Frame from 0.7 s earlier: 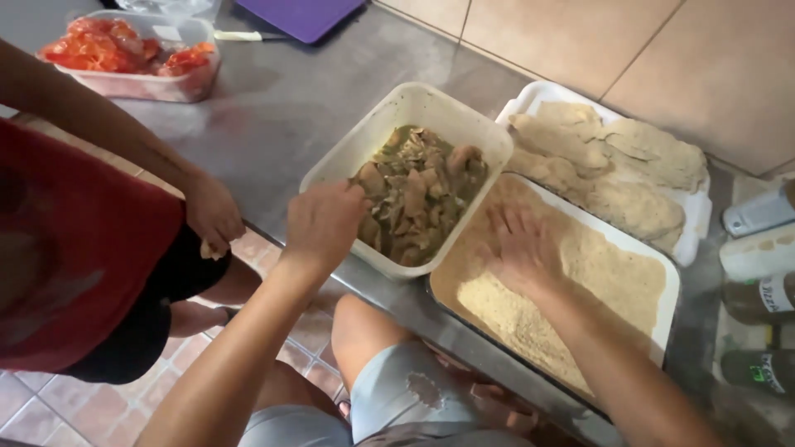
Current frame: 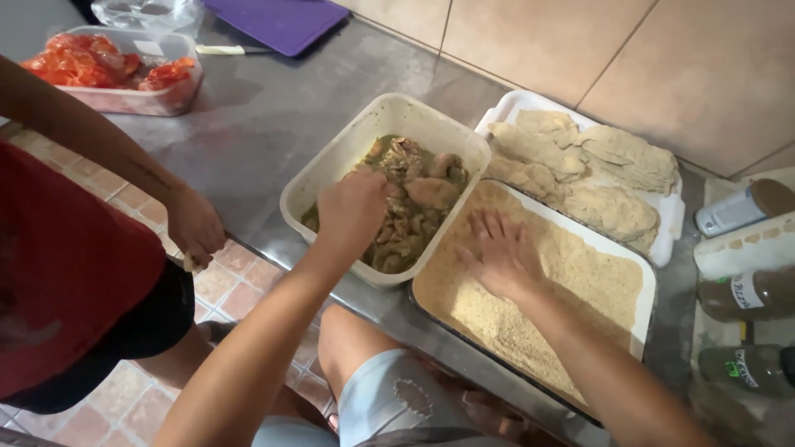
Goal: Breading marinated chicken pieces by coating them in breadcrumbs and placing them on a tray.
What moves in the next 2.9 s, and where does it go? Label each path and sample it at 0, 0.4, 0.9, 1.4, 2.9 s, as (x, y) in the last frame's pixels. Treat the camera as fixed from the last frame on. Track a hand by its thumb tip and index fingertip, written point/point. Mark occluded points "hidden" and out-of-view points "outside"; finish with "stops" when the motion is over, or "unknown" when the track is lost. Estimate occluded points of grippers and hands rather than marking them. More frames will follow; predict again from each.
metal fork: (400, 189) (403, 181) (406, 171) (394, 205) (396, 196)
marinated chicken piece: (431, 192) (448, 183) (456, 190) stops
left hand: (384, 194)/(375, 206) (417, 196)/(411, 206) (391, 183)/(389, 189) (380, 213)/(378, 223) (375, 206)/(377, 223)
right hand: (458, 248)/(473, 215) (457, 250)/(474, 218) (459, 256)/(471, 224) (487, 272)/(504, 248) (506, 260)/(523, 218)

